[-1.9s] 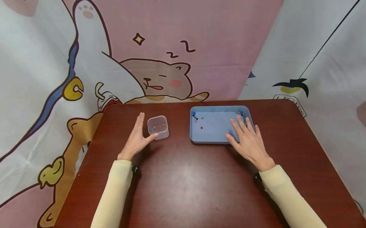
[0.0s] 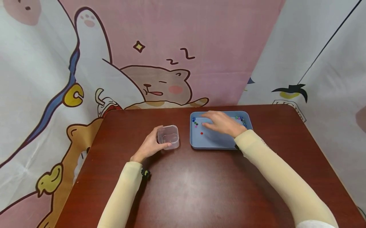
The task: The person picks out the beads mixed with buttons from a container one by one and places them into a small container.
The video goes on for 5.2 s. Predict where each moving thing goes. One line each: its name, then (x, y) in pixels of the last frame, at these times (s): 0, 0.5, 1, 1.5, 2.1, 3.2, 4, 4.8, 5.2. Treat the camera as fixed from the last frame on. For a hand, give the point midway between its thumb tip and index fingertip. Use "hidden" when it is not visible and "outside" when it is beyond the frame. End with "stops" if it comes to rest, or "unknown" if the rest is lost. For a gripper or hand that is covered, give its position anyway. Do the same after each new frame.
blue bead: (194, 119) (194, 119) (194, 119) hidden hidden (178, 131) hidden (177, 139) (177, 139)
right hand: (205, 121) (199, 120) (198, 121) (198, 124) (198, 120) (181, 132) (177, 136) (202, 141) (214, 150)

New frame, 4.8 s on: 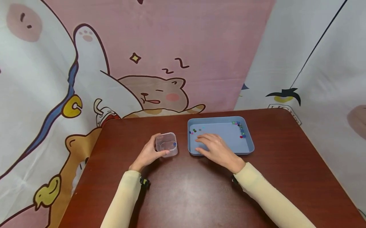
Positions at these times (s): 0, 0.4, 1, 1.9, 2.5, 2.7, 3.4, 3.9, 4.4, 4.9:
green bead: (233, 123) (233, 123) (233, 123) (233, 123) hidden hidden hidden hidden (227, 133) (227, 131)
right hand: (199, 146) (211, 155) (218, 161) (232, 137) (235, 128) (235, 128) (232, 130) stops

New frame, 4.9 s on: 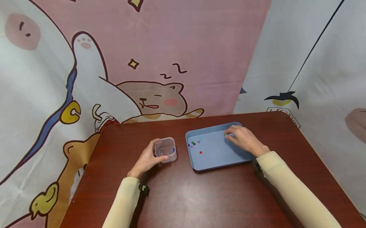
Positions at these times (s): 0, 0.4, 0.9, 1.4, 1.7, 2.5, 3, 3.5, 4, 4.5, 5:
green bead: (225, 135) (218, 137) (202, 140) (180, 142) (174, 145) (172, 148) (170, 151) stops
right hand: (229, 136) (223, 139) (206, 141) (184, 143) (177, 145) (174, 147) (178, 147) (203, 144) (230, 140) (244, 141) (249, 143)

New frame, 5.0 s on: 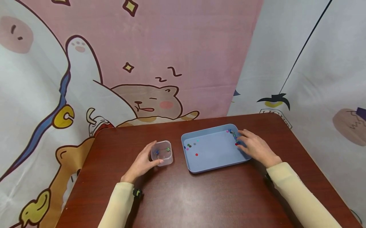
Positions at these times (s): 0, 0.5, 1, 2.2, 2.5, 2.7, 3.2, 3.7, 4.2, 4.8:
blue bead: hidden (239, 143) (239, 142) (213, 142) (199, 143) (190, 143) (173, 147) (167, 147) (167, 149) (162, 151)
right hand: (243, 144) (243, 145) (243, 146) (218, 144) (202, 145) (194, 145) (176, 148) (170, 149) (170, 150) (192, 145)

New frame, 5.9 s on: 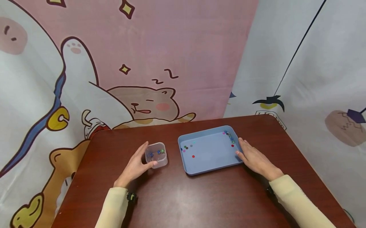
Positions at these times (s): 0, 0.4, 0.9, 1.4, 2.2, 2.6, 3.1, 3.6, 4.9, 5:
green bead: (233, 142) (233, 142) (233, 142) (233, 142) (233, 142) (232, 146) (230, 151) (228, 146) (174, 143) (171, 144)
left hand: (156, 152) (169, 142) (215, 139) (233, 144) (237, 148) (238, 150) (236, 154) (234, 148) (182, 144) (179, 145)
right hand: (242, 147) (240, 153) stops

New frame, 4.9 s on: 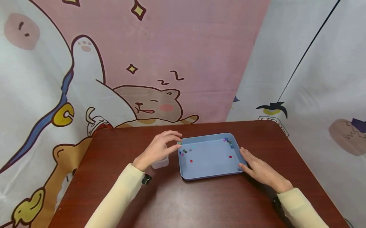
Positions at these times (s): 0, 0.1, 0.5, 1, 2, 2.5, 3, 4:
green bead: (180, 143) (176, 144) (165, 149) (161, 153) (155, 155) stops
left hand: (186, 145) (182, 146) (170, 152) (164, 155) (168, 154) (179, 151) (200, 148) (232, 146)

